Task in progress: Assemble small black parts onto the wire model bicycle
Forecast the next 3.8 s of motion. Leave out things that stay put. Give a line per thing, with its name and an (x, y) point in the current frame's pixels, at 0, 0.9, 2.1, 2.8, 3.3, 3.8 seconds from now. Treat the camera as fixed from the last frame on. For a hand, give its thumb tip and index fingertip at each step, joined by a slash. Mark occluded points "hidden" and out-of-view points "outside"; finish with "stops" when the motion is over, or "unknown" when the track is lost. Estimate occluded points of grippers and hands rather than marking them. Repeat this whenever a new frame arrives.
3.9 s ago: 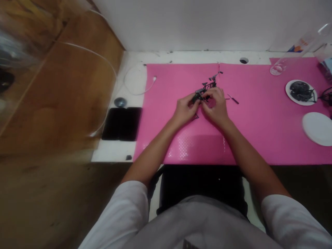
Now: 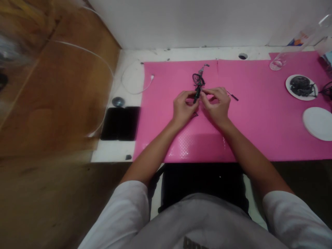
black wire model bicycle: (199, 84) (199, 84) (194, 81) (195, 79) stops
left hand: (198, 99)/(198, 93) (197, 101)/(198, 89) (199, 95)/(191, 84) stops

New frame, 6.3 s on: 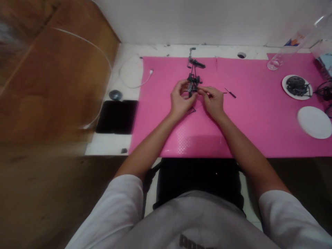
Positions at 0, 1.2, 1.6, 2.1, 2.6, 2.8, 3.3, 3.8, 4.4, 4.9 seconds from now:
black wire model bicycle: (193, 75) (195, 81) (195, 82) (195, 81) (193, 81) (192, 80) (192, 78) (195, 76) (192, 76) (185, 76)
left hand: (199, 93)/(190, 81) (198, 93)/(194, 82) (201, 95)/(194, 83) (202, 94)/(195, 84) (202, 96)/(194, 83) (200, 94)/(192, 83) (200, 94)/(195, 85) (196, 89)/(193, 87) (197, 87)/(193, 84) (194, 87)/(190, 84)
right hand: (199, 90)/(195, 88) (202, 86)/(202, 88) (203, 87)/(203, 89) (204, 87)/(202, 91) (202, 88)/(203, 92) (204, 85)/(200, 93) (196, 90)/(197, 93) (198, 86)/(199, 93) (199, 88)/(198, 87) (200, 88)/(197, 87)

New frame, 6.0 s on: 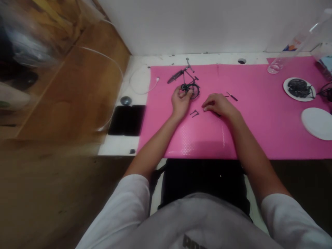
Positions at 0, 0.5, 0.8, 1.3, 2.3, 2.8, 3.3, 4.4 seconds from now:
black wire model bicycle: (186, 81) (187, 82) (188, 82) (188, 82) (196, 86) (197, 86) (195, 84) (192, 83)
thin silver strut: (204, 111) (208, 100) (204, 108) (198, 100) (203, 94) (203, 95) (203, 94) (201, 96)
left hand: (194, 88)/(187, 87) (195, 89)/(189, 89) (195, 89)/(189, 88) (194, 91)/(187, 87) (201, 94)/(194, 88) (201, 94)/(193, 88) (200, 94)/(192, 87) (196, 93)/(188, 85)
right hand: (202, 110)/(201, 108) (209, 99)/(205, 100) (203, 108)/(203, 107) (201, 101)/(200, 101) (206, 90)/(205, 93) (206, 90)/(206, 94) (205, 89)/(205, 94) (201, 93)/(203, 92)

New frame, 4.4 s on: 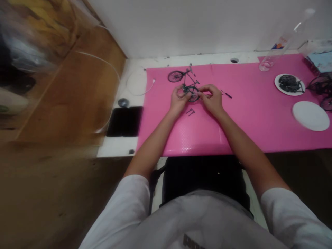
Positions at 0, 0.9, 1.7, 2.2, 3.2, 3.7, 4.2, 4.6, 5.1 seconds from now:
black wire model bicycle: (187, 82) (187, 82) (186, 83) (180, 81) (182, 81) stops
right hand: (197, 91)/(198, 91) (194, 92)/(197, 87) (194, 91)/(195, 90) (195, 94)/(198, 96) (196, 102)/(196, 103) (197, 102)/(196, 102) (196, 101)/(196, 102) (195, 100)/(195, 102) (197, 94)/(196, 97)

